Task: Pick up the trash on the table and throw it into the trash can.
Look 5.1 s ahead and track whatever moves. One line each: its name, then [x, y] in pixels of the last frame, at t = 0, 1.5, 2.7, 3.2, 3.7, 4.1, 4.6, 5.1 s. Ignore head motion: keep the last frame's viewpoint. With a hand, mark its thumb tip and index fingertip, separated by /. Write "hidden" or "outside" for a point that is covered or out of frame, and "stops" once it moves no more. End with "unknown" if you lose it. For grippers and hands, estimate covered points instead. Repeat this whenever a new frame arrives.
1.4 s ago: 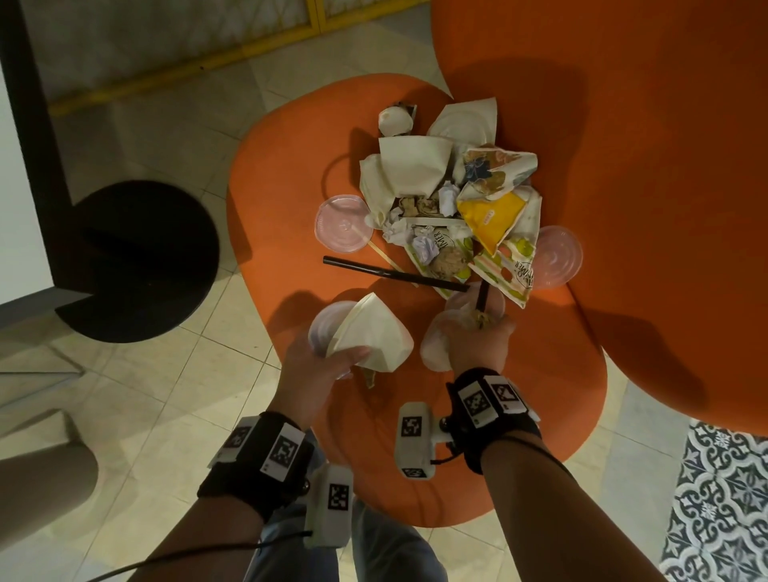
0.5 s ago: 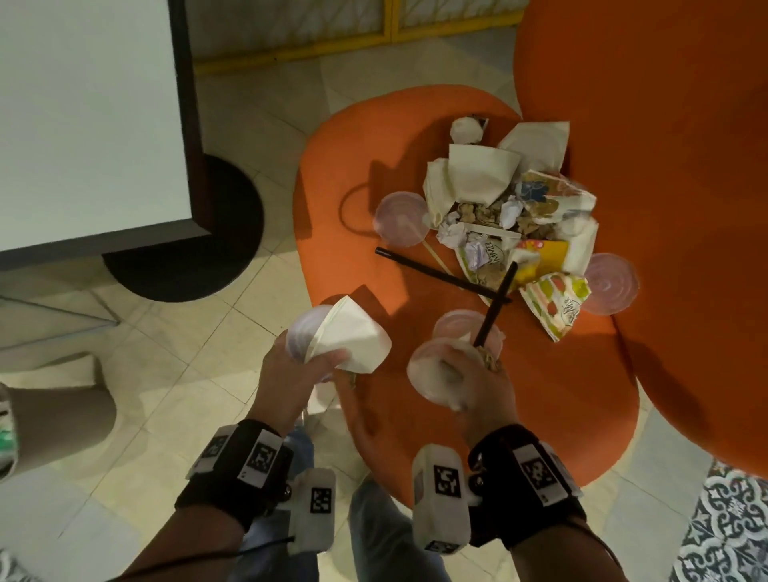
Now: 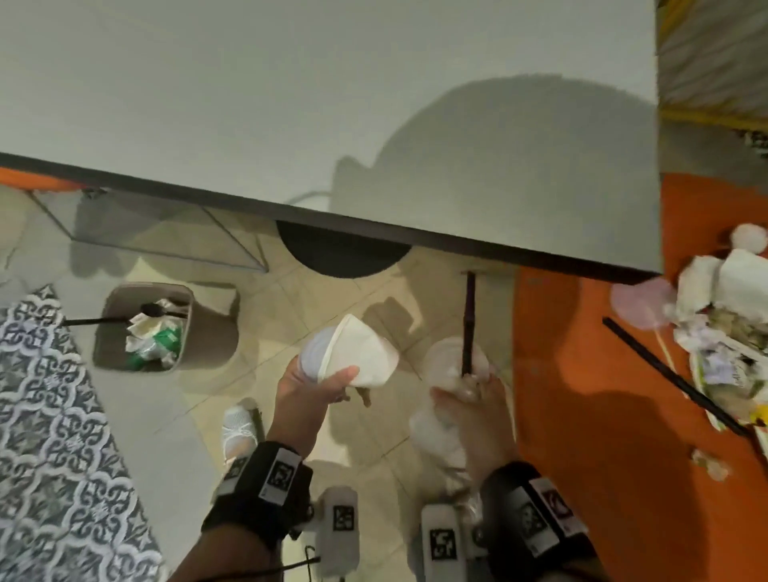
flattened white paper cup with plastic lid: [349, 354] [120, 314] hidden hidden hidden hidden hidden hidden
bunch of plastic lids and black straw: [456, 378] [148, 323] hidden hidden hidden hidden hidden hidden
long black straw: [674, 377] [674, 377] [674, 377] [669, 373] [722, 245] [731, 254] [631, 297] [633, 316]
clear pinkish plastic lid: [643, 301] [643, 301] [643, 301] [643, 301] hidden hidden hidden [644, 352]
flattened white paper cup: [744, 282] [744, 282] [744, 282] [744, 282] [746, 286] [744, 296] [643, 321] [643, 341]
clear pinkish plastic lid: outside outside outside outside outside outside outside [706, 443]
flattened green and orange patterned cup: outside outside outside outside [754, 423] [745, 399] outside [655, 444]
left hand: [359, 376]/[349, 350] [110, 325]/[116, 317] [680, 397]/[676, 373] [695, 382]/[693, 377] outside/[704, 259] outside/[740, 269] [683, 315]/[638, 279] [678, 338]/[633, 306]
right hand: [434, 388]/[461, 373] [118, 303]/[172, 313] outside outside outside outside outside [677, 445]/[688, 441]

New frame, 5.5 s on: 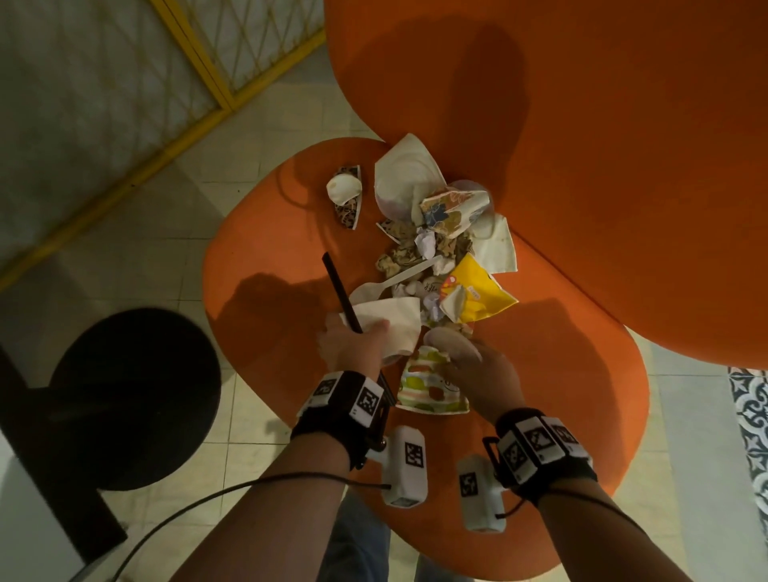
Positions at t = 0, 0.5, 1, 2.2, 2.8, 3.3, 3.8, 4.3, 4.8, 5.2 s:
long black straw: [358, 329] [356, 341] [287, 492] outside outside stops
clear pinkish plastic lid: [386, 346] [392, 357] [334, 480] hidden hidden hidden hidden hidden hidden hidden
flattened white paper cup: [388, 324] [388, 332] [322, 448] outside outside hidden hidden hidden hidden hidden
clear pinkish plastic lid: [452, 346] [460, 354] [405, 452] outside hidden hidden hidden hidden hidden hidden
flattened green and orange patterned cup: [431, 383] [429, 388] [387, 502] outside outside outside hidden hidden hidden hidden
flattened yellow paper cup: [478, 292] [478, 292] [478, 292] [478, 292] [478, 292] [478, 292] [478, 292] [478, 292] [471, 292] [479, 316]
crushed white paper cup: [493, 244] [493, 244] [493, 244] [493, 244] [493, 244] [493, 244] [493, 244] [493, 244] [485, 243] [498, 266]
white plastic spoon: [389, 282] [389, 282] [389, 282] [389, 282] [389, 282] [389, 282] [389, 282] [389, 282] [405, 284] [418, 285]
left hand: [388, 317]/[345, 314] [386, 328]/[358, 319] [314, 461]/[292, 450] outside outside outside [202, 548]/[212, 538] [419, 366]/[403, 309] [425, 332]/[420, 244] [429, 324]/[427, 262]
right hand: [440, 363]/[447, 349] [442, 375]/[455, 377] [393, 488]/[398, 478] outside outside outside [245, 509]/[224, 511] [460, 295]/[514, 243] [453, 275]/[485, 253] [469, 300]/[488, 290]

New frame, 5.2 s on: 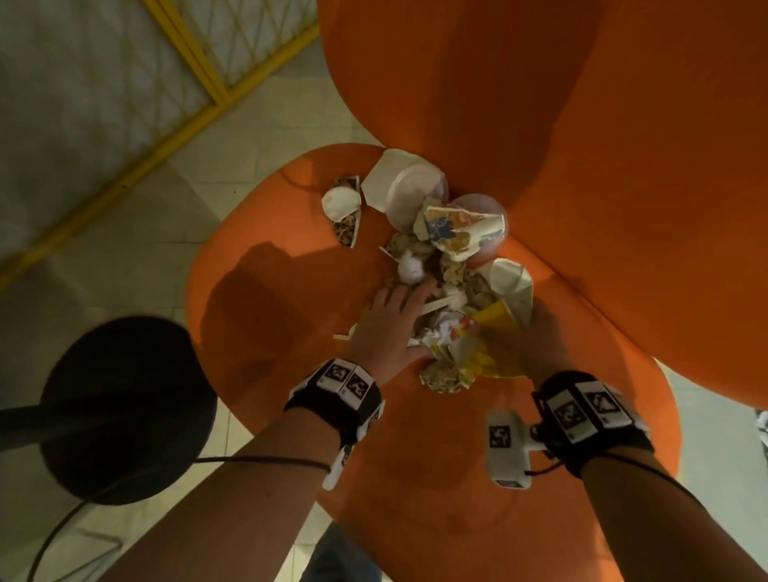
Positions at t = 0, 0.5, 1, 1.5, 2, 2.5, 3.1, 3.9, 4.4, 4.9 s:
flattened yellow paper cup: [487, 342] [485, 365] [507, 381] [507, 394] [526, 409] [524, 420] [536, 441] outside outside outside
crushed white paper cup: [509, 288] [507, 301] [528, 320] [529, 334] [546, 350] [543, 361] [558, 382] outside outside outside
white plastic spoon: [420, 311] [357, 327] [402, 360] [402, 360] [358, 365] [348, 413] [382, 470] hidden hidden hidden
thin wooden stick: [398, 349] [398, 349] [398, 349] [413, 358] [429, 367] [446, 377] [477, 408] outside outside outside
bunch of crumpled paper scraps: [439, 335] [440, 330] [412, 299] [437, 374] [448, 383] [436, 397] [466, 446] outside outside outside
left hand: [432, 354]/[430, 285] [437, 338]/[433, 294] [422, 304]/[414, 268] [456, 419]/[439, 341] [434, 422]/[449, 361] [439, 404]/[435, 367] [460, 454]/[473, 415] outside outside outside
right hand: [476, 327]/[497, 313] [477, 344]/[486, 324] [510, 356]/[522, 332] [508, 369]/[522, 349] [525, 384]/[538, 364] [522, 398]/[533, 380] [539, 421]/[550, 407] outside outside outside

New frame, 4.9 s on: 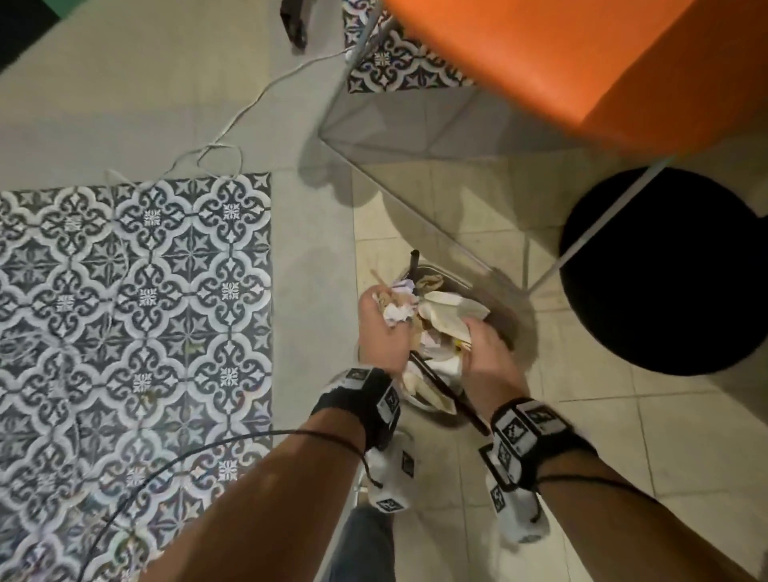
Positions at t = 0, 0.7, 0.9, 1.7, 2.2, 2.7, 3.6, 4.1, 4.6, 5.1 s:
flattened yellow paper cup: [456, 336] [462, 344] [462, 353] [462, 353] hidden hidden hidden hidden hidden hidden
thin wooden stick: [383, 284] [405, 281] [405, 281] hidden hidden hidden hidden hidden hidden hidden
bunch of crumpled paper scraps: [397, 304] [423, 326] [432, 326] hidden hidden hidden hidden hidden hidden hidden
left hand: [407, 308]/[398, 289] [445, 350]/[408, 293] [450, 359]/[426, 299] outside outside outside outside outside outside outside
right hand: [471, 349]/[463, 315] [457, 376]/[480, 316] [489, 388]/[510, 328] outside outside outside outside outside outside outside

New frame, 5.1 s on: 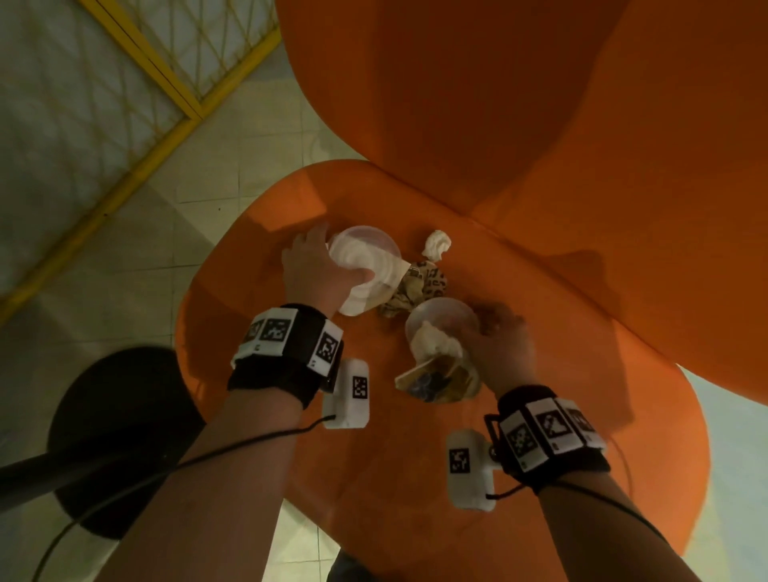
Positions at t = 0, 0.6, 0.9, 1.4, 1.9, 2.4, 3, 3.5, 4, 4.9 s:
flattened white paper cup with clear lid: [366, 266] [387, 272] [416, 317] [423, 281] [420, 280] [342, 343] outside outside outside outside
flattened cup with blue floral print: [439, 377] [488, 398] [474, 430] [496, 435] [455, 435] [445, 456] outside outside outside outside
clear pinkish plastic lid: [442, 326] [485, 338] [473, 374] [487, 376] [443, 371] [430, 391] outside outside outside outside
crushed brown patterned cup with white base: hidden hidden hidden hidden hidden [292, 322] outside outside outside outside
flattened brown patterned paper cup: [416, 286] [416, 286] [418, 273] [416, 238] [402, 239] [296, 317] hidden hidden hidden hidden
crumpled white tissue: [433, 342] [473, 355] [462, 390] [475, 393] [432, 388] [422, 406] outside outside outside hidden
left hand: [372, 269]/[328, 223] [388, 276]/[367, 230] [423, 331]/[405, 248] [434, 292]/[405, 222] [433, 284]/[404, 234] [354, 332]/[298, 310] outside outside outside outside
right hand: [453, 318]/[469, 302] [494, 335]/[511, 328] [481, 368]/[493, 350] [495, 371]/[502, 355] [448, 361]/[456, 352] [434, 379]/[443, 382] outside outside outside outside

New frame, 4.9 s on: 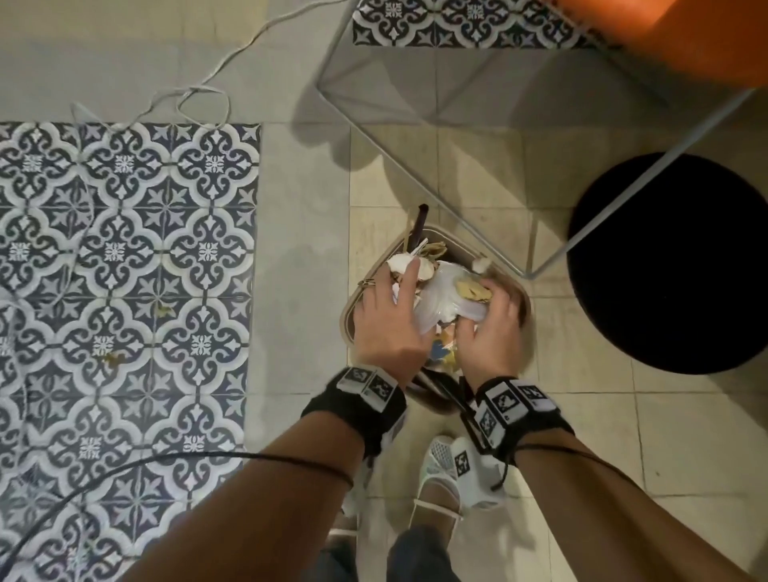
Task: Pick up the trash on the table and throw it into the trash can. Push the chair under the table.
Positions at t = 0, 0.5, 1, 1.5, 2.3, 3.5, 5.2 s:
flattened white paper cup with clear lid: [430, 295] [430, 312] [429, 307] [442, 310] [580, 477] hidden hidden
flattened cup with blue floral print: [446, 344] [452, 355] [457, 345] [466, 344] [609, 532] hidden hidden
crushed brown patterned cup with white base: [409, 266] [435, 272] [443, 262] [443, 262] hidden hidden hidden
left hand: [436, 317]/[409, 256] [452, 337]/[434, 274] [458, 342]/[428, 261] [471, 348]/[444, 258] unknown
right hand: [471, 314]/[483, 280] [468, 314]/[489, 284] [488, 322]/[518, 282] [492, 316]/[536, 268] unknown

